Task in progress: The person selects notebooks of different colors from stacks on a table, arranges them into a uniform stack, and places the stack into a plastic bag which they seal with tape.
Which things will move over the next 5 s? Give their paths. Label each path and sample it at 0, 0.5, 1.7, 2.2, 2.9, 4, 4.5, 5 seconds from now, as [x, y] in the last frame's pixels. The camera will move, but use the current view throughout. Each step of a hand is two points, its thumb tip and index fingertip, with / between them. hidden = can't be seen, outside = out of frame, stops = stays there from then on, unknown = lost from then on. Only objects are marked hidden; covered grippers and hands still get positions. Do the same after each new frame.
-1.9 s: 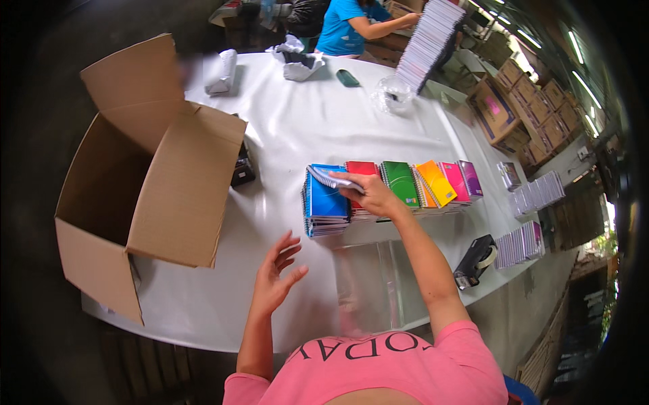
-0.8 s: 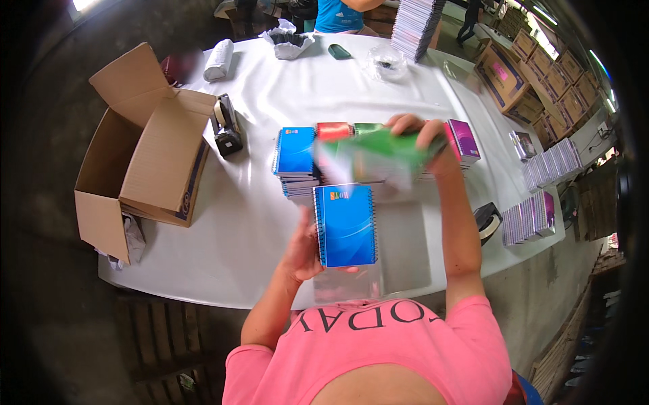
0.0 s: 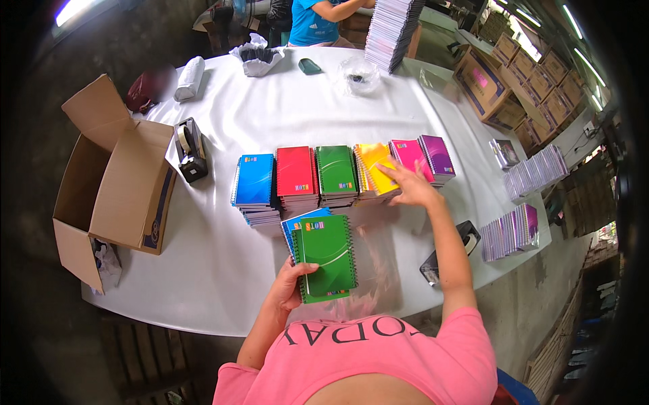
bundle of spiral notebooks with blue cover: [312, 243] [301, 232] [332, 233] [321, 218] [339, 231] [329, 243] [334, 307] [333, 289]
green spiral notebooks: [326, 257] [319, 243] [327, 217] [318, 202] [329, 210] [327, 230] [346, 281] hidden
yellow spiral notebooks: [378, 167] [380, 163] [347, 253] [340, 235] [374, 237] [352, 232] [359, 339] hidden
pink spiral notebooks: [411, 158] [411, 158] [412, 161] [353, 230] [350, 247] [344, 238] [315, 286] hidden
purple spiral notebooks: [437, 155] [437, 155] [437, 155] [437, 155] [436, 155] [349, 290] [331, 317] hidden
left hand: [316, 266]/[316, 246] [319, 252]/[315, 231] [336, 257]/[338, 236] [338, 234]/[331, 218] [334, 246]/[339, 230] [323, 259]/[342, 246] [310, 312]/[337, 297] [312, 303]/[315, 261]
right hand: [388, 201]/[379, 166] [396, 180]/[393, 166] [420, 176]/[413, 160] [373, 256]/[361, 243] [426, 197]/[435, 153] [379, 286]/[369, 277] [376, 303]/[350, 317] [338, 306]/[348, 251]

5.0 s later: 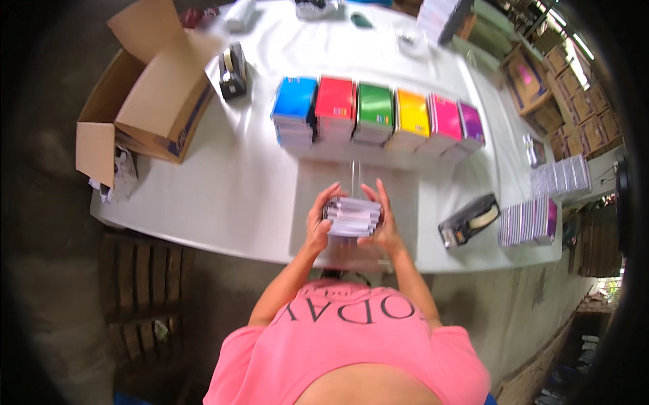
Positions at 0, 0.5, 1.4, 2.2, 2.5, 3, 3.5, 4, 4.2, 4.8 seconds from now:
bundle of spiral notebooks with blue cover: [352, 217] [360, 210] [367, 208] [365, 208] [363, 205] [360, 209] [365, 200] stops
left hand: [329, 222]/[339, 186] [369, 232]/[341, 181] [375, 231]/[345, 182] [357, 228]/[337, 202] [371, 229]/[352, 181] [366, 225]/[348, 193] [333, 218]/[318, 196] [319, 211]/[298, 173] [320, 217]/[315, 176] [336, 219]/[327, 171]
right hand: [353, 238]/[374, 183] [355, 231]/[375, 184] [358, 223]/[373, 201] [354, 220]/[370, 197] [354, 218]/[372, 194] [348, 222]/[370, 199] [357, 212]/[362, 200] [356, 212]/[359, 198] [356, 211]/[359, 201] [354, 213]/[361, 208]

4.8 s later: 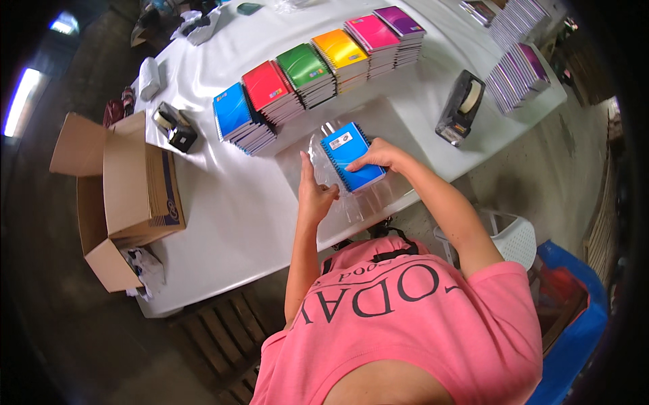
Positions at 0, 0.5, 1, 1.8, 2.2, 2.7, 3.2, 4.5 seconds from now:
clear plastic wrapping: [347, 170] [357, 160] [356, 159] [374, 154] [368, 154] [361, 161] stops
left hand: [337, 186]/[302, 151] [367, 162]/[316, 134] [358, 175]/[351, 144] [361, 179]/[352, 148] [364, 178]/[361, 144] [361, 178]/[362, 145] [366, 180]/[361, 154] [360, 170]/[347, 139]
right hand: [351, 170]/[356, 161] [343, 150]/[370, 138] [361, 150]/[380, 130] [411, 146]/[417, 135] [387, 156]/[387, 155] [372, 130]/[367, 106] [370, 154]/[337, 146] [469, 120]/[467, 125]

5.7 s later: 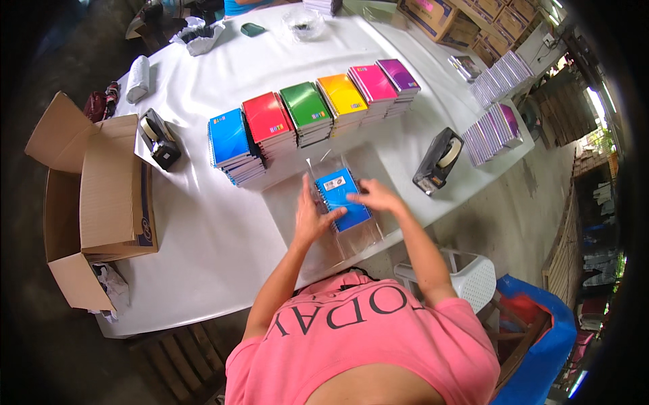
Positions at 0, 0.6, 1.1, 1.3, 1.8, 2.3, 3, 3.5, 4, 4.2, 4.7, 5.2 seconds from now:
bundle of spiral notebooks with blue cover: [343, 199] [333, 205] [335, 207] [336, 206] [335, 207] [336, 206] [335, 206] [335, 206] [335, 209] [333, 206] [328, 204] [334, 211]
clear plastic wrapping: [344, 206] [336, 207] [337, 214] [339, 212] [336, 212] [336, 212] [336, 211] [336, 211] [336, 217] [334, 214] [329, 208] [334, 211]
left hand: [343, 212]/[303, 180] [354, 244]/[298, 203] [316, 243]/[336, 216] [315, 249]/[341, 218] [319, 227]/[325, 188] [325, 200]/[336, 175] unknown
right hand: [343, 200]/[352, 167] [334, 228]/[345, 180] [352, 232]/[353, 199] [354, 228]/[352, 199] [353, 223]/[338, 211] [350, 221]/[338, 211] [437, 165]/[438, 175] [432, 189]/[434, 189] [328, 200]/[317, 151] [356, 197]/[344, 149] [341, 207]/[337, 188] [334, 195]/[332, 188]

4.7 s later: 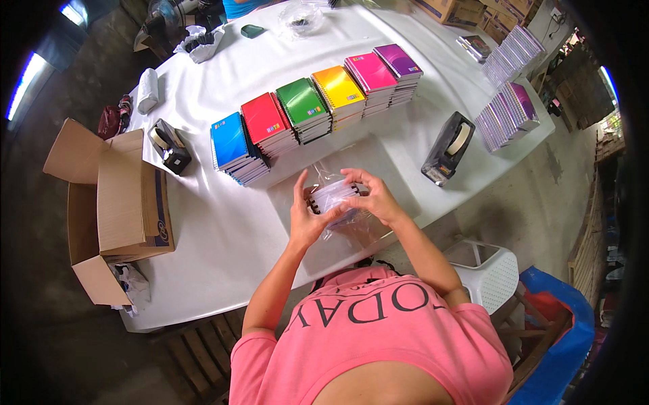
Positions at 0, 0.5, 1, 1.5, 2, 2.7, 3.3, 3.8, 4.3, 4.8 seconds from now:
bundle of spiral notebooks with blue cover: [334, 199] [340, 207] [337, 205] [344, 201] [343, 201] [342, 200] [347, 201] [333, 215] [329, 214] [331, 209]
clear plastic wrapping: [336, 204] [340, 207] [337, 205] [344, 201] [343, 201] [342, 200] [354, 205] [335, 217] [331, 220] [337, 217]
left hand: [339, 202]/[311, 175] [330, 193]/[325, 183] [337, 216]/[330, 180] [339, 222]/[346, 206] [340, 222]/[347, 207] [343, 220]/[341, 200] [357, 210]/[354, 168] [336, 239]/[307, 200] [331, 254]/[307, 225] [314, 248]/[329, 216]
right hand: [347, 203]/[344, 183] [340, 191]/[339, 183] [354, 207]/[345, 203] [460, 153]/[454, 162] [459, 177]/[447, 172] [347, 199]/[344, 220] [331, 248]/[333, 241] [349, 237]/[341, 190] [359, 240]/[347, 212] [365, 234]/[336, 221]

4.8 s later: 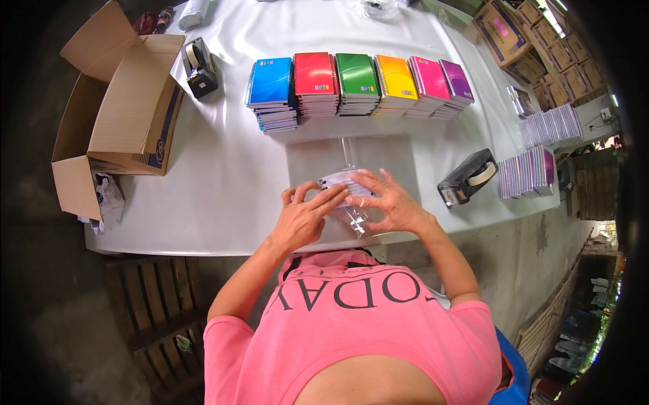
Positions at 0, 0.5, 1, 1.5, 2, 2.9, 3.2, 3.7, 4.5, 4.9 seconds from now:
left hand: [315, 220]/[344, 193] [312, 215]/[342, 195] [315, 212]/[360, 197] [310, 219]/[361, 202] [310, 228]/[361, 197] [339, 175]/[335, 163] [335, 177]/[334, 169] [340, 205]/[320, 147] [339, 209]/[346, 196] [335, 211]/[345, 198]
right hand: [369, 223]/[349, 201] [388, 126]/[384, 116] [470, 186]/[461, 186] [407, 191]/[411, 153] [381, 204]/[364, 165] [343, 179]/[342, 162] [346, 177]/[346, 171] [350, 185]/[348, 180] [475, 187]/[466, 183] [450, 219]/[448, 226]

